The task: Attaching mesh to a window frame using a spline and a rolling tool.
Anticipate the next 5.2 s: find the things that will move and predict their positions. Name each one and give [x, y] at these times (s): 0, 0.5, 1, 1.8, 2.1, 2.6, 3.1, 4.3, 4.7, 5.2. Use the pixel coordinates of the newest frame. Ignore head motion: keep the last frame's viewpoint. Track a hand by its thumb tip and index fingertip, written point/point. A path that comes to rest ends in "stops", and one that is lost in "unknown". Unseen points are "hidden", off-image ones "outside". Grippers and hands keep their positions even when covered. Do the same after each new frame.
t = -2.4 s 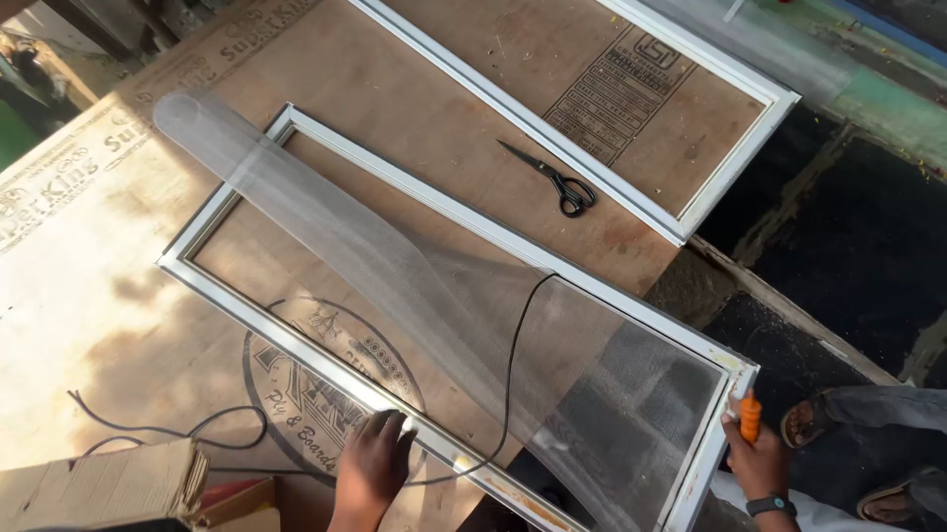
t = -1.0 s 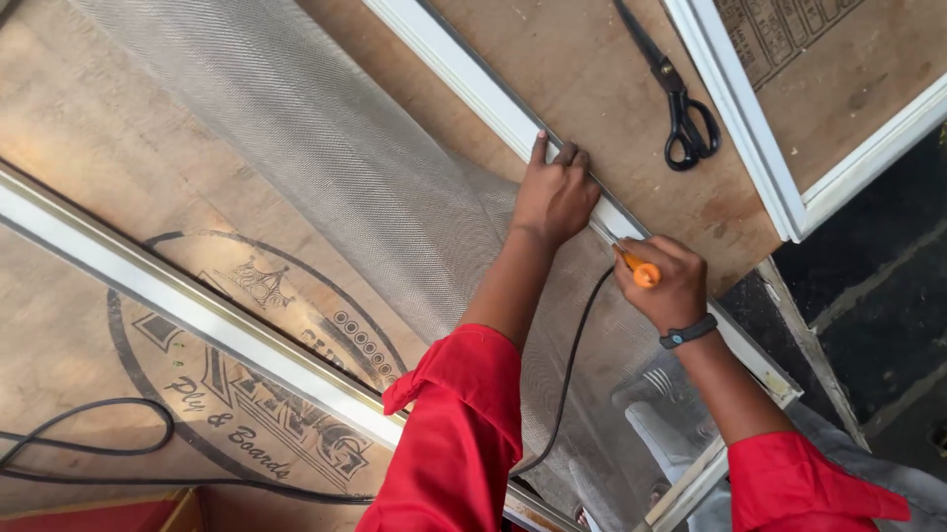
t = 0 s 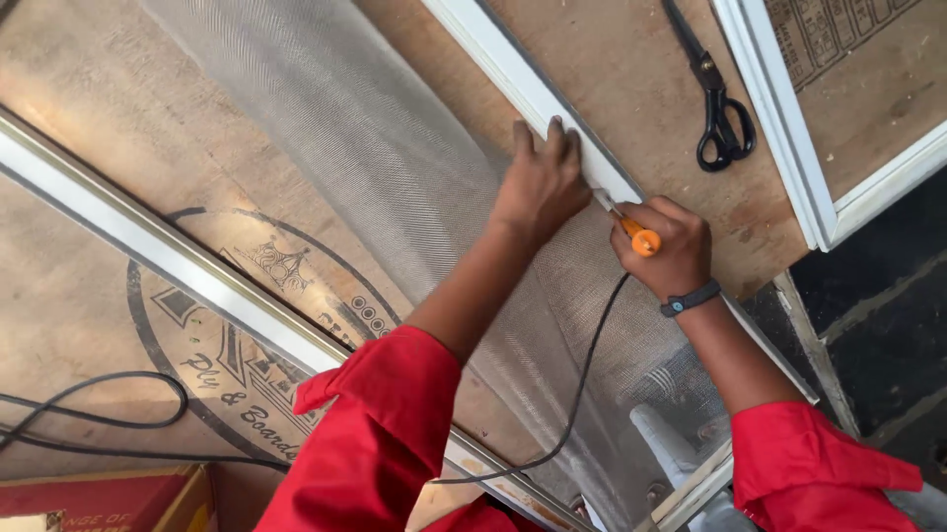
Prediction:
orange spline roller: [636, 235] [630, 224] [605, 188] [592, 157] [586, 150] [576, 152] [597, 142] [540, 50] [524, 28] [526, 36]
grey mesh sheet: [429, 222] [418, 211] [432, 202] [423, 180] [421, 169] [465, 234] [490, 205] [413, 114] [435, 177] [455, 146]
left hand: [573, 189]/[567, 172] [571, 153]/[567, 148] [573, 135]/[572, 140] [560, 96]/[551, 95] [542, 112]/[541, 98] [476, 56]/[474, 75] [497, 6]/[502, 4] outside [455, 5]/outside outside
right hand: [617, 221]/[619, 207] [605, 212]/[607, 197] [582, 180]/[582, 166] [566, 150]/[567, 135] [559, 143]/[559, 130] [557, 145]/[556, 130] [568, 134]/[568, 118] [509, 50]/[515, 37] [500, 29]/[506, 16] [502, 35]/[505, 17]

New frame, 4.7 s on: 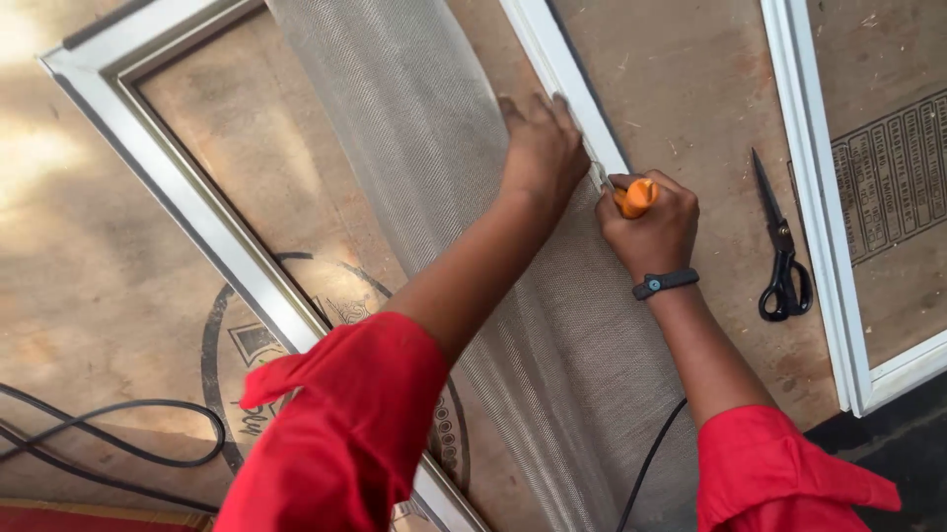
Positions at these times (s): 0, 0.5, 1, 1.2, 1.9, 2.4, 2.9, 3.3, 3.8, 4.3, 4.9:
orange spline roller: [632, 195] [631, 200] [643, 202] [644, 200] [629, 133] [624, 92] [627, 48] [693, 82] [648, 74] [660, 32] [783, 474]
grey mesh sheet: [511, 296] [530, 266] [530, 247] [531, 242] [543, 227] [544, 213] [501, 209] [493, 193] [517, 169] [524, 154] [470, 221]
left hand: [568, 157]/[572, 122] [563, 66]/[557, 53] [574, 59]/[570, 59] [574, 59]/[575, 59] [581, 40]/[585, 40] [588, 41]/[583, 36] [540, 38]/outside outside outside outside [640, 458]/[594, 375]
right hand: [609, 190]/[616, 180] [610, 194]/[614, 180] [614, 189]/[620, 178] [616, 188]/[622, 177] [596, 129]/[606, 117] [589, 92]/[599, 85] [578, 60]/[586, 51] [615, 86]/[622, 73] [594, 52]/[604, 34] [593, 16]/[604, 1] [733, 439]/[741, 426]

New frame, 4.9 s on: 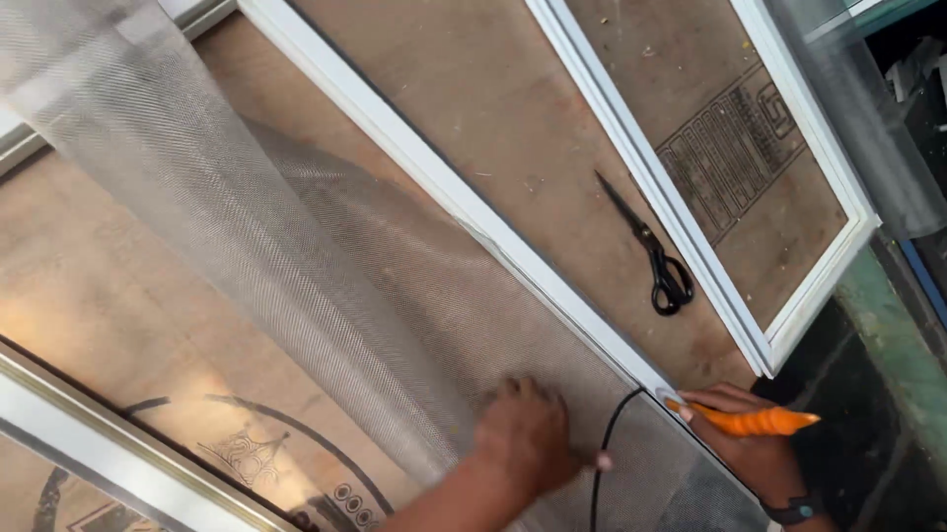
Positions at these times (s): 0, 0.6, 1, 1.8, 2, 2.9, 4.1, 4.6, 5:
orange spline roller: [740, 420] [718, 411] [702, 390] [712, 379] [715, 377] [592, 274] [582, 305] [554, 250] [543, 243]
black rubber spline cord: [604, 451] [393, 526] [405, 476] [397, 482] [382, 459] [354, 434] outside [263, 505] outside
left hand: [610, 471]/[539, 411] [553, 307]/[522, 303] [536, 254]/[519, 260] [538, 242]/[520, 244] [514, 233]/[505, 227] [504, 227]/[496, 221] [481, 215]/[468, 212] [475, 191]/[472, 194] [464, 198]/[460, 204]
right hand: [686, 410]/[687, 394] [698, 411]/[695, 394] [686, 393]/[686, 383] [680, 368]/[678, 354] [684, 370]/[683, 356] [586, 292]/[595, 288] [563, 297]/[559, 278] [532, 249]/[533, 234] [519, 234]/[519, 221]

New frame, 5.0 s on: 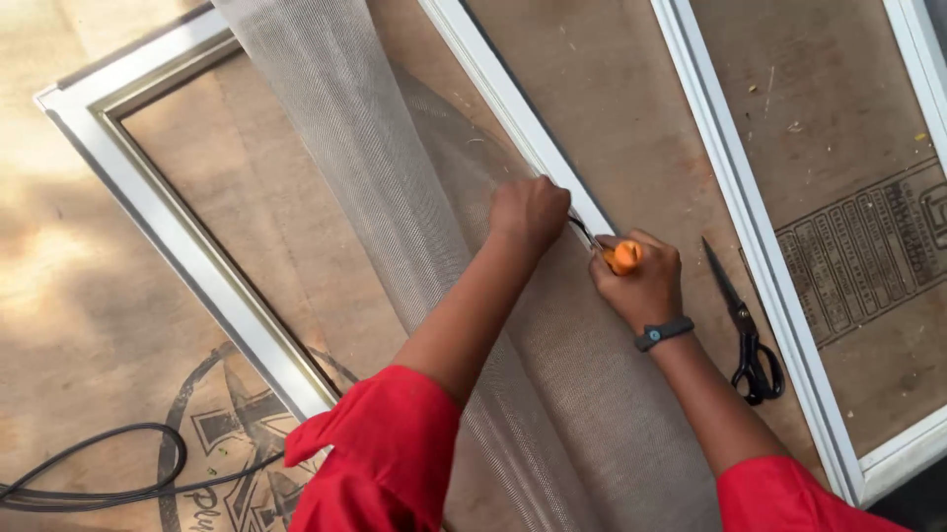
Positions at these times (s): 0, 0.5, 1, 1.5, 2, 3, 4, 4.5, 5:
orange spline roller: [617, 256] [648, 315] [590, 220] [614, 246] [572, 153] hidden hidden hidden [674, 428]
grey mesh sheet: [503, 340] [503, 340] [503, 340] [503, 340] [503, 340] [503, 340] [503, 340] [451, 332] [408, 337]
black rubber spline cord: [259, 465] [305, 395] [301, 393] [294, 369] [285, 375] [393, 150] [24, 432] stops
white window frame: [459, 332] [459, 332] [459, 332] [459, 332] [459, 332] hidden hidden [437, 352] [437, 352]
left hand: [550, 205]/[546, 211] [527, 167]/[523, 167] [515, 160]/[521, 163] [500, 137]/[495, 144] [517, 118]/[516, 125] [354, 195]/[358, 196] [415, 452]/[401, 386] [464, 209]/[487, 158] [440, 233]/[440, 204]
right hand: [595, 243]/[597, 230] [622, 301]/[621, 282] [563, 220]/[570, 210] [589, 243]/[590, 228] [546, 160]/[555, 148] unknown

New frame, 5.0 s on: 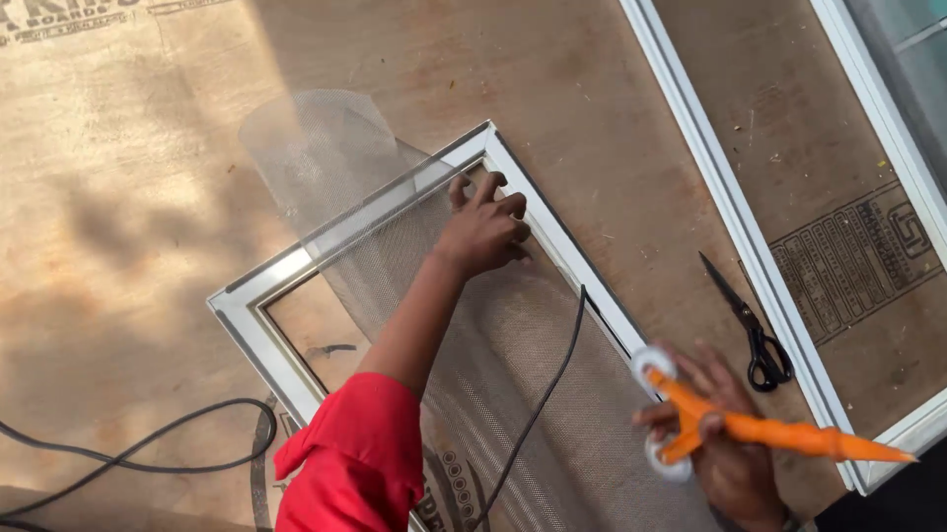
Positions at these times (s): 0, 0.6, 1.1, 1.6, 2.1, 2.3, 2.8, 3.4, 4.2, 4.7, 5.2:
orange spline roller: [747, 429] [632, 270] [609, 275] [597, 263] [630, 269] [620, 260] [600, 227] [586, 220] [589, 196] [558, 178] [542, 153]
grey mesh sheet: [481, 362] [489, 336] [504, 333] [507, 330] [518, 325] [510, 316] [480, 314] [473, 279] [476, 276] [466, 277] [459, 275]
left hand: [522, 269]/[519, 244] [543, 223]/[535, 217] [549, 218]/[538, 213] [552, 217]/[541, 214] [550, 213]/[541, 207] [550, 211]/[540, 206] [531, 183]/[524, 182] [521, 154]/[498, 141] [513, 150]/[498, 141] stops
right hand: [689, 413]/[669, 354] [588, 270]/[588, 250] [575, 261]/[571, 245] [566, 247]/[565, 236] [600, 277]/[607, 280] [590, 264]/[594, 259] [566, 222]/[566, 213] [558, 205]/[556, 195] [572, 220]/[585, 221] [527, 178]/[528, 171] [511, 161]/[515, 158]

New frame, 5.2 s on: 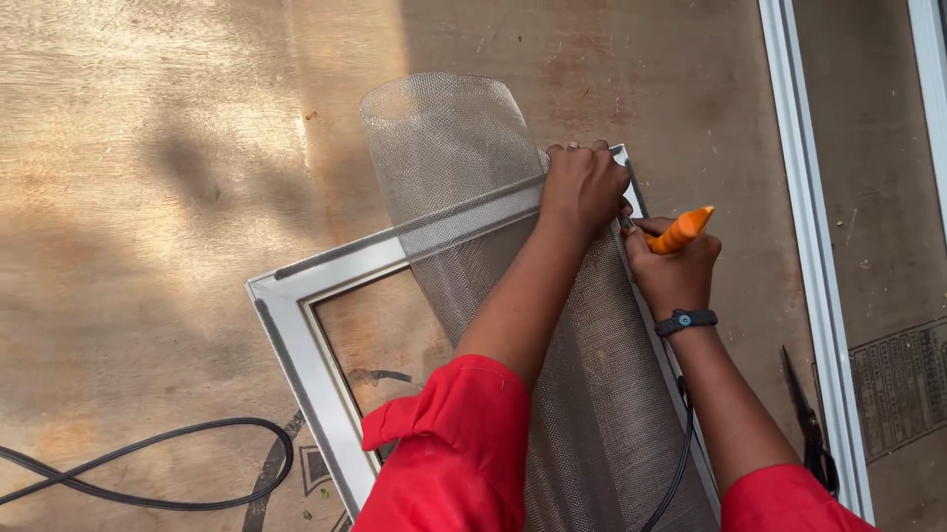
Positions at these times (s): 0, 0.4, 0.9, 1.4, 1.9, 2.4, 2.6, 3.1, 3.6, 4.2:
orange spline roller: [670, 233] [676, 232] [669, 233] [668, 218] [666, 174] [673, 167] [672, 155] [681, 141] [748, 257] [739, 480]
grey mesh sheet: [562, 362] [555, 352] [564, 338] [582, 342] [605, 379] [631, 435] stops
black rubber spline cord: [272, 483] [272, 483] [272, 483] [272, 483] [272, 483] [508, 447] [617, 303] [360, 373] [390, 390] [400, 386]
left hand: [618, 207]/[603, 187] [616, 189]/[613, 180] [599, 159]/[595, 168] [609, 146]/[618, 148] [632, 234]/[618, 214] [592, 353]/[572, 344] [581, 283]/[562, 257] [592, 196]/[588, 188] [588, 193]/[578, 197] [593, 185]/[583, 189]
right hand: [631, 229]/[633, 225] [635, 227]/[635, 222] [633, 226]/[633, 220] [636, 214]/[637, 208] [621, 186]/[624, 197] [624, 190]/[618, 191] [626, 179]/[620, 185] [629, 168]/[621, 168] [683, 253]/[673, 245] [713, 450]/[712, 432]

